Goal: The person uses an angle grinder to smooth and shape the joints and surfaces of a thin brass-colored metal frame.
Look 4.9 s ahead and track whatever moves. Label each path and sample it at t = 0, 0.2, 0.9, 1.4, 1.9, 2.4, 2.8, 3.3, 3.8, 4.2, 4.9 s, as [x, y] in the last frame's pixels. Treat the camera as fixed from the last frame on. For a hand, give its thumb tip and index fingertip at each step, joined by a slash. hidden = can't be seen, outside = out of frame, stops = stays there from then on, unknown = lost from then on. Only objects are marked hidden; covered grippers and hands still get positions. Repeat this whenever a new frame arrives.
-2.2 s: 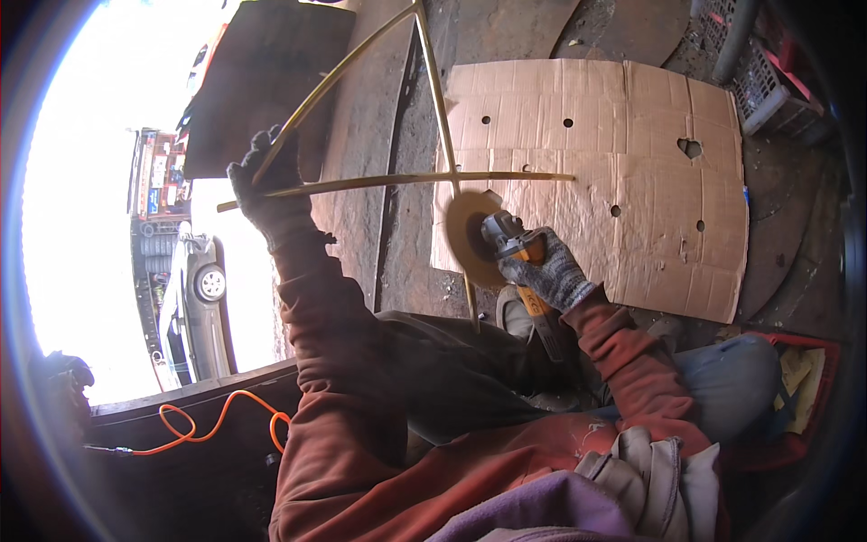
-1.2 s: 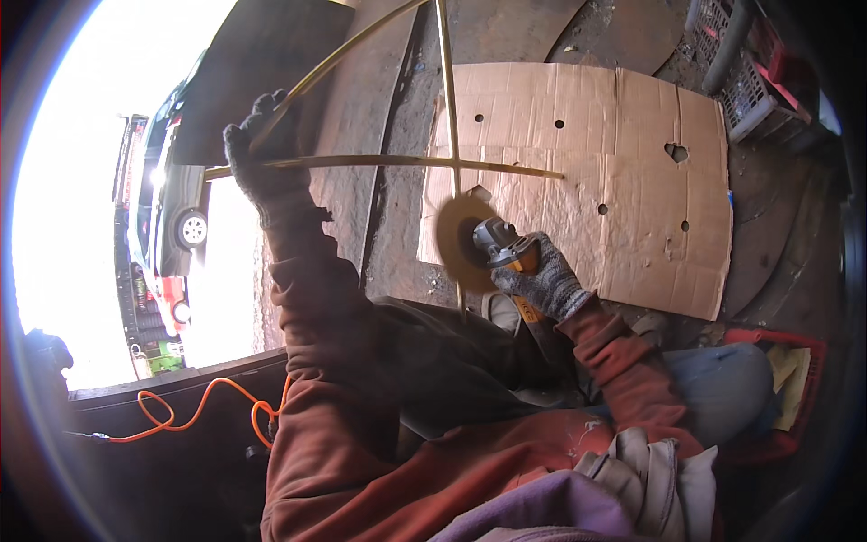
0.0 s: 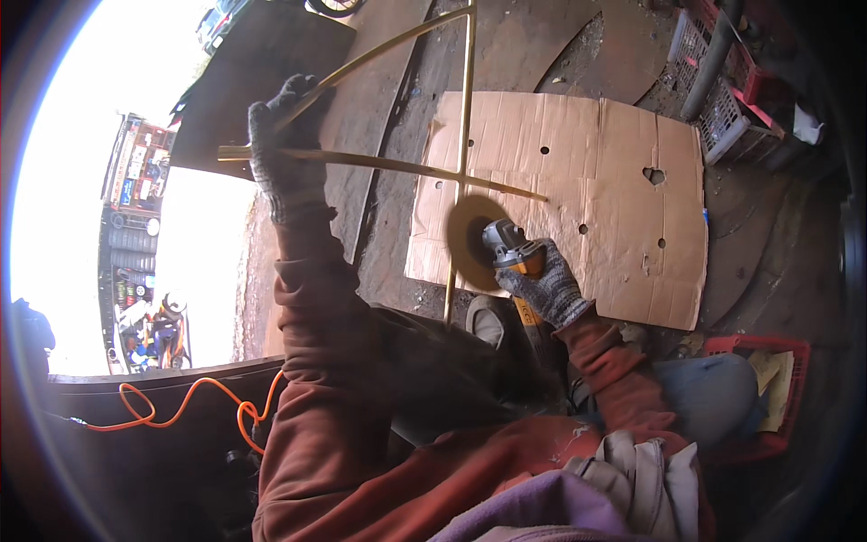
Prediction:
brass-colored metal frame: [462, 178] [464, 168] [476, 162] [490, 138] [443, 97] [466, 175] [501, 190] [481, 172] [476, 160] stops
orange angle grinder: [518, 260] [551, 265] [580, 285] [667, 306] [659, 317] [601, 307] [574, 302] [565, 261] [548, 248] [546, 238] [549, 234]
left hand: [257, 107]/[283, 94] [275, 70]/[308, 56] [335, 7]/[363, 4] [485, 161]/[465, 150] [404, 100]/[381, 84] [374, 124]/[362, 102] [400, 0]/[377, 12] outside outside outside outside
right hand: [500, 277]/[521, 253] [534, 277]/[553, 258] [566, 299]/[585, 273] [692, 282]/[682, 281] [663, 301]/[663, 284] [582, 315]/[604, 290] [549, 321]/[577, 286] [553, 288]/[578, 232] [541, 270]/[560, 213] [534, 262]/[559, 201] [526, 259]/[553, 206]

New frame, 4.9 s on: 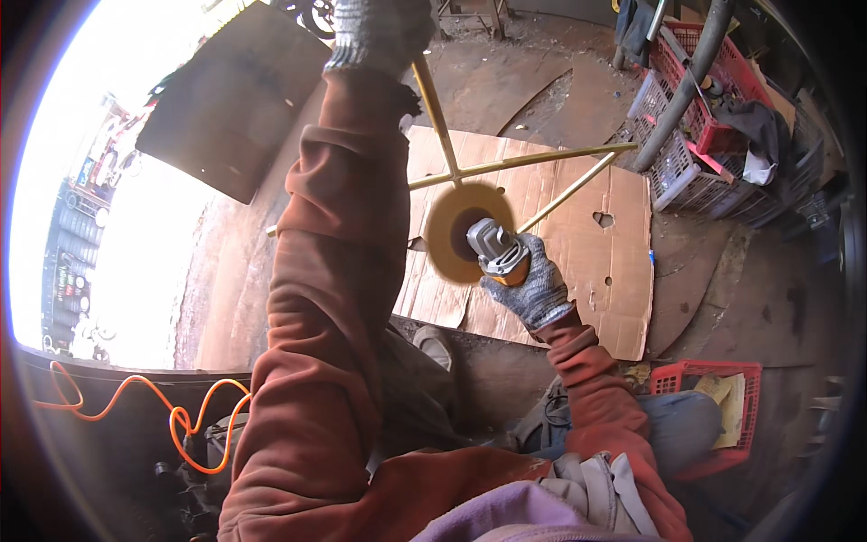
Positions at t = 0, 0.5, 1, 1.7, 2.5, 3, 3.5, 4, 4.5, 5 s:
brass-colored metal frame: [455, 175] [452, 175] [448, 174] [442, 174] [452, 177] [454, 175] [471, 177] [493, 172] [480, 166] [481, 172]
orange angle grinder: [505, 262] [508, 254] [501, 256] [494, 278] [495, 268] [488, 267] [491, 281] [496, 270] [503, 259] [497, 251]
left hand: outside outside/[335, 5] outside outside outside outside outside outside outside outside
right hand: [482, 284]/[511, 237] [487, 272]/[508, 241] [484, 269]/[500, 244] [474, 299]/[495, 263] [484, 288]/[512, 237] [480, 286]/[506, 238] [488, 299]/[510, 251] [490, 291]/[514, 246] [495, 280]/[522, 237] [489, 272]/[520, 226]

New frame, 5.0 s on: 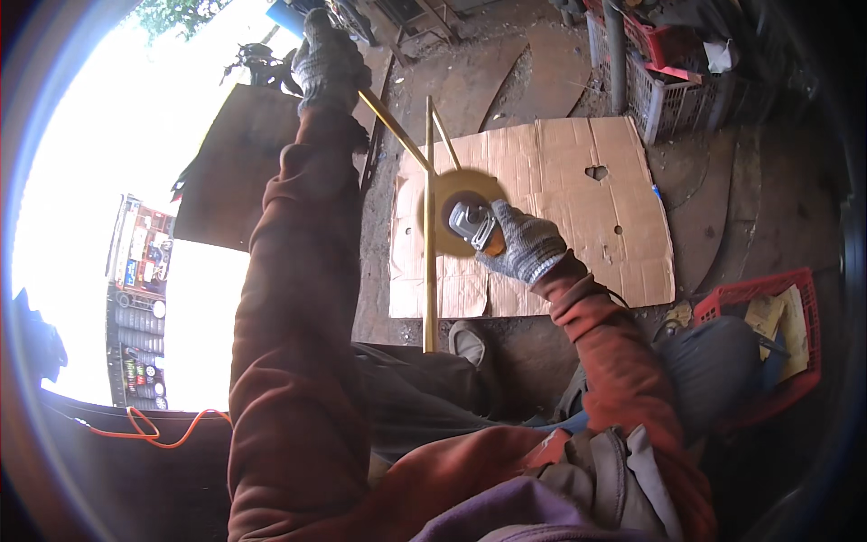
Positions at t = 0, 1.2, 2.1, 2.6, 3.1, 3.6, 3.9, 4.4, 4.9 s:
brass-colored metal frame: [429, 169] [440, 169] [452, 164] [438, 169] [440, 169] [461, 158] [463, 157] [461, 160] [451, 172]
orange angle grinder: [484, 233] [498, 245] [488, 237] [507, 228] [499, 247] [507, 249] [508, 239] [505, 232] [513, 225]
left hand: [317, 13]/[342, 39] outside/[376, 39] outside/[402, 23] outside/[364, 33] [393, 44]/[366, 53] outside outside outside outside/[394, 17]
right hand: [483, 255]/[498, 205] [493, 269]/[509, 222] [483, 260]/[499, 211] [495, 253]/[518, 207] [491, 273]/[507, 222] [501, 271]/[517, 224] [504, 261]/[521, 214] [500, 255]/[518, 207] [502, 253]/[525, 200]

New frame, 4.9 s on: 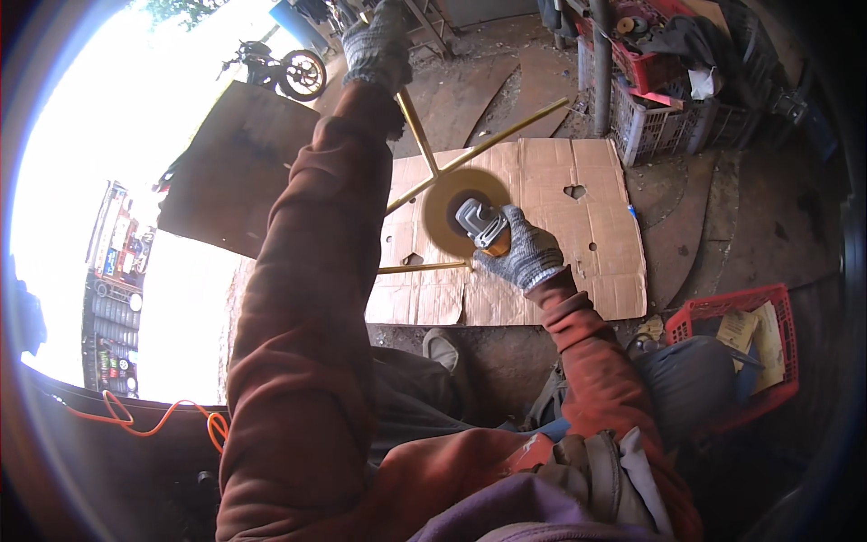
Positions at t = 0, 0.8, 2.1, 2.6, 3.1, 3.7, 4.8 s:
brass-colored metal frame: [436, 176] [438, 164] [442, 167] [411, 193] [392, 184] [375, 215] [376, 221]
orange angle grinder: [490, 233] [478, 250] [475, 241] [587, 200] [650, 251] [461, 286] [440, 280]
left hand: [388, 0]/[400, 26] outside/[400, 16] [412, 2]/[413, 34] [319, 41]/[326, 65] [308, 39]/[323, 56] [269, 139]/[267, 136] [270, 139]/[271, 142]
right hand: [478, 258]/[504, 209] [476, 272]/[492, 226] [473, 263]/[490, 216] [568, 197]/[591, 177] [638, 254]/[649, 222] [446, 292]/[456, 277] [426, 290]/[429, 268]

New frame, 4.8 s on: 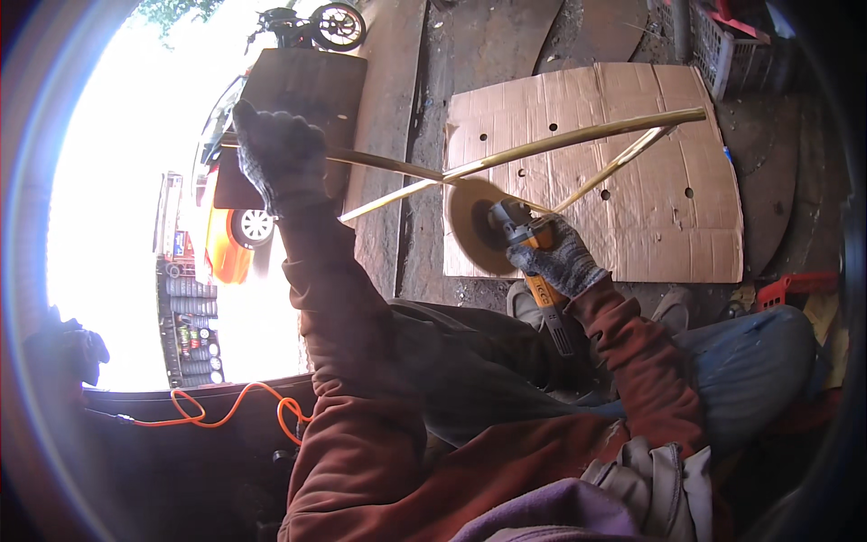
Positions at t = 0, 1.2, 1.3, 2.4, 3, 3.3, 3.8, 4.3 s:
left hand: [301, 111]/[302, 113] [263, 114]/[268, 119] [266, 112]/[270, 116] [262, 93]/[281, 113] [265, 71]/[289, 97] [273, 57]/[300, 84] stops
right hand: [511, 254]/[513, 226] [508, 257]/[511, 223] [508, 257]/[512, 223] [513, 264]/[525, 232] [509, 271]/[532, 224] [504, 277]/[526, 224] [504, 273]/[530, 218] [511, 269]/[536, 217]

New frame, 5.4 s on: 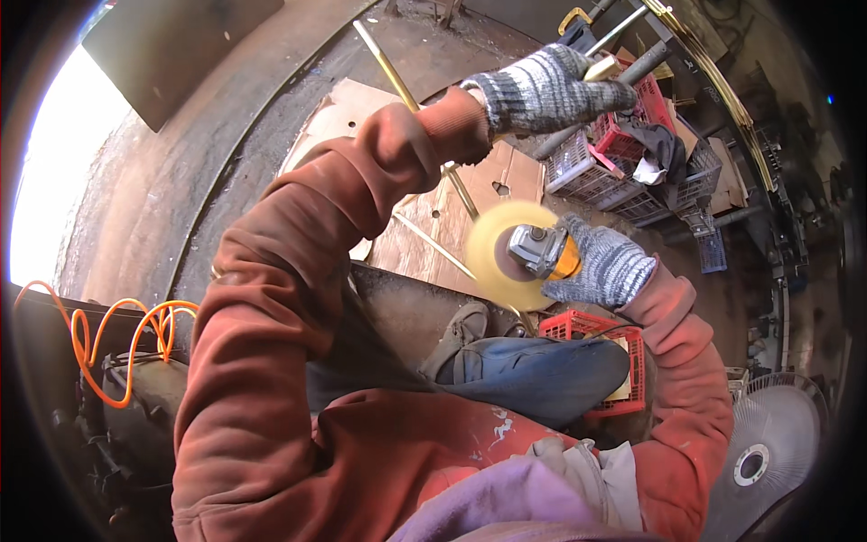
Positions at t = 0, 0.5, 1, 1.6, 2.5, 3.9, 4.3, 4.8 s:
brass-colored metal frame: [451, 171] [462, 196] [468, 202] [454, 194] [403, 168] [416, 161] [421, 144] [395, 117]
orange angle grinder: [551, 253] [544, 258] [525, 261] [519, 247] [506, 255] [467, 215] [481, 205] [409, 232]
left hand: [636, 107]/[609, 106] [661, 157]/[621, 157] [655, 169]/[622, 163] [657, 175]/[625, 167] outside outside/[493, 4] outside outside
right hand: [549, 291]/[563, 234] [544, 293]/[557, 239] [527, 295]/[535, 241] [518, 283]/[528, 229] [502, 294]/[515, 236] [467, 255]/[481, 195] [469, 240]/[483, 193] [396, 264]/[406, 225]

